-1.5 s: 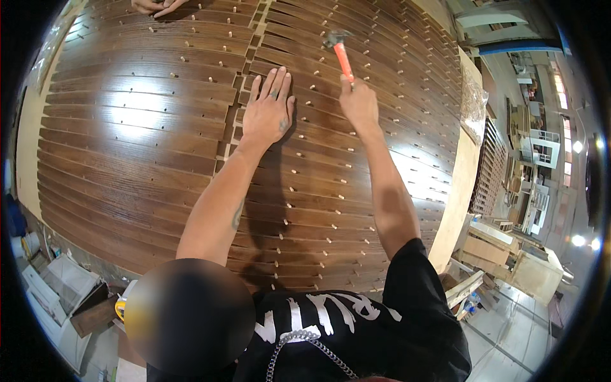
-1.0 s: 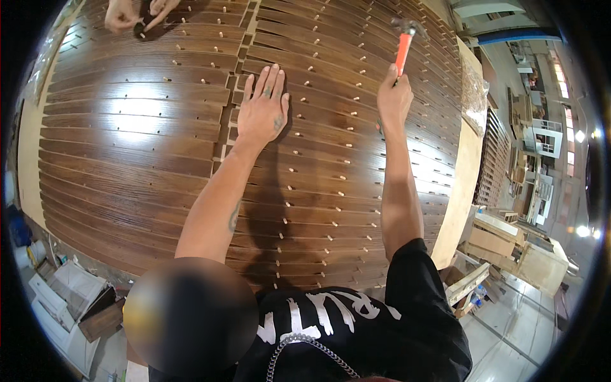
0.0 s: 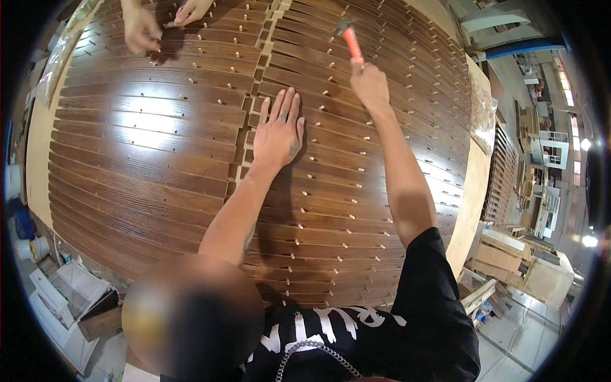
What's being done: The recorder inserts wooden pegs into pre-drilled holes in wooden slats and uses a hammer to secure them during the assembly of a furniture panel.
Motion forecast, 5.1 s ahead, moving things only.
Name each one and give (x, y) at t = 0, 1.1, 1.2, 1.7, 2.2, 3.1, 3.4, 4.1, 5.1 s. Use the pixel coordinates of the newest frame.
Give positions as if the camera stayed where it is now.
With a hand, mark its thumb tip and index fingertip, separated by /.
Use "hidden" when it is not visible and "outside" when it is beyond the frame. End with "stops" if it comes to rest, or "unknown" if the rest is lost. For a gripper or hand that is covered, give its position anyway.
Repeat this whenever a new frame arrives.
claw hammer with orange handle: (354, 48) (411, 53) (394, 60) (399, 33) (374, 4) (397, 31) (399, 40) (394, 108) (397, 23)
left hand: (301, 117)/(296, 93) (299, 117)/(295, 92) (300, 116)/(296, 92) (299, 117)/(294, 93) (299, 117)/(295, 93) (299, 119)/(295, 95) (299, 117)/(294, 93) (290, 115)/(287, 92) (309, 59)/(302, 44)
right hand: (355, 59)/(363, 71) (398, 65)/(399, 80) (393, 65)/(397, 79) (391, 44)/(394, 59) (366, 19)/(369, 34) (397, 38)/(402, 51) (406, 46)/(406, 60) (383, 133)/(391, 133) (394, 36)/(399, 46)

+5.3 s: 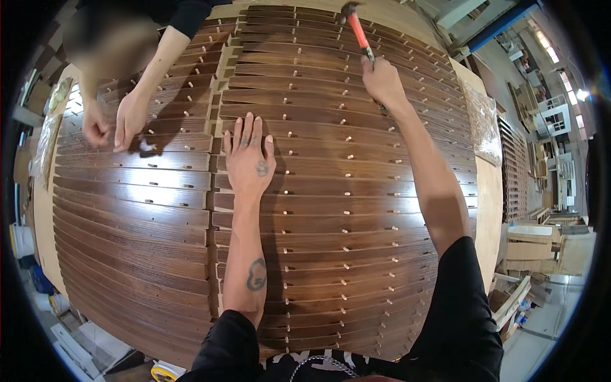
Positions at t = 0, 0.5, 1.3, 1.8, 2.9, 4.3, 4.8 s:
claw hammer with orange handle: (362, 38) (319, 18) (338, 58) (327, 65) (326, 64) (368, 74) (376, 77)
left hand: (267, 138)/(256, 119) (267, 138)/(257, 120) (271, 136)/(259, 119) (267, 136)/(259, 122) (162, 118)/(160, 115) (159, 131)/(160, 120) (260, 139)/(255, 143)
right hand: (360, 62)/(370, 71) (319, 47)/(334, 54) (329, 79)/(332, 96) (320, 88)/(326, 99) (316, 92)/(323, 100) (356, 85)/(353, 90) (362, 85)/(360, 90)

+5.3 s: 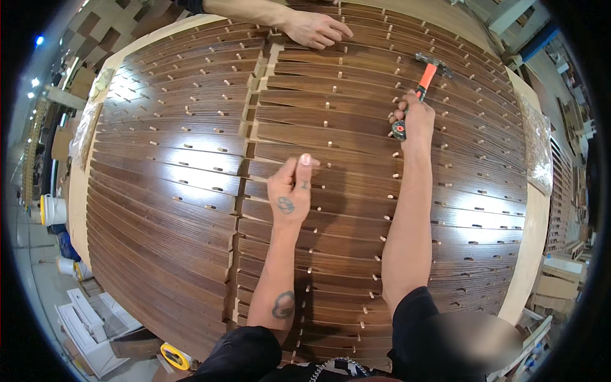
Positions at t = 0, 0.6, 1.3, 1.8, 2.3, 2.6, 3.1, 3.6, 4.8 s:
claw hammer with orange handle: (425, 82) (425, 83) (416, 56) (367, 48) (380, 44) (374, 58) (414, 60) (421, 34) (372, 20)
left hand: (308, 158)/(313, 167) (311, 158)/(308, 177) (320, 159)/(315, 175) (329, 161)/(326, 175) (327, 162)/(325, 173) (326, 161)/(317, 180) stops
right hand: (411, 91)/(405, 100) (410, 90)/(403, 100) (399, 78)/(397, 94) (377, 67)/(392, 73) (383, 75)/(398, 82) (386, 82)/(402, 92) (421, 79)/(433, 91) (421, 62)/(434, 73) (381, 44)/(394, 51)

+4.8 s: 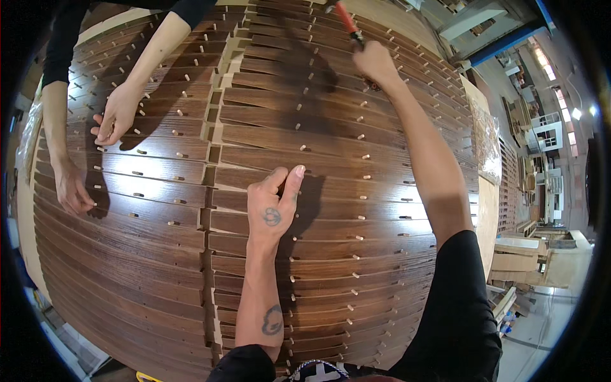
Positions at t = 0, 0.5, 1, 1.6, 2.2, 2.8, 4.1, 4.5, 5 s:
claw hammer with orange handle: (348, 24) (373, 44) (394, 34) (374, 29) (331, 13) outside (393, 41) (417, 178) (387, 251)
left hand: (302, 167)/(291, 187) (303, 167)/(287, 191) (302, 166)/(287, 190) (304, 168)/(289, 190) (303, 168)/(292, 190) (306, 170)/(294, 191) (307, 168)/(295, 187) (303, 162)/(292, 180) (288, 197)/(281, 192)
right hand: (353, 49)/(363, 56) (375, 60)/(386, 71) (393, 56)/(400, 69) (378, 41)/(386, 51) (335, 31)/(345, 36) (384, 6)/(390, 20) (395, 52)/(403, 66) (420, 211)/(424, 211) (375, 278)/(384, 279)

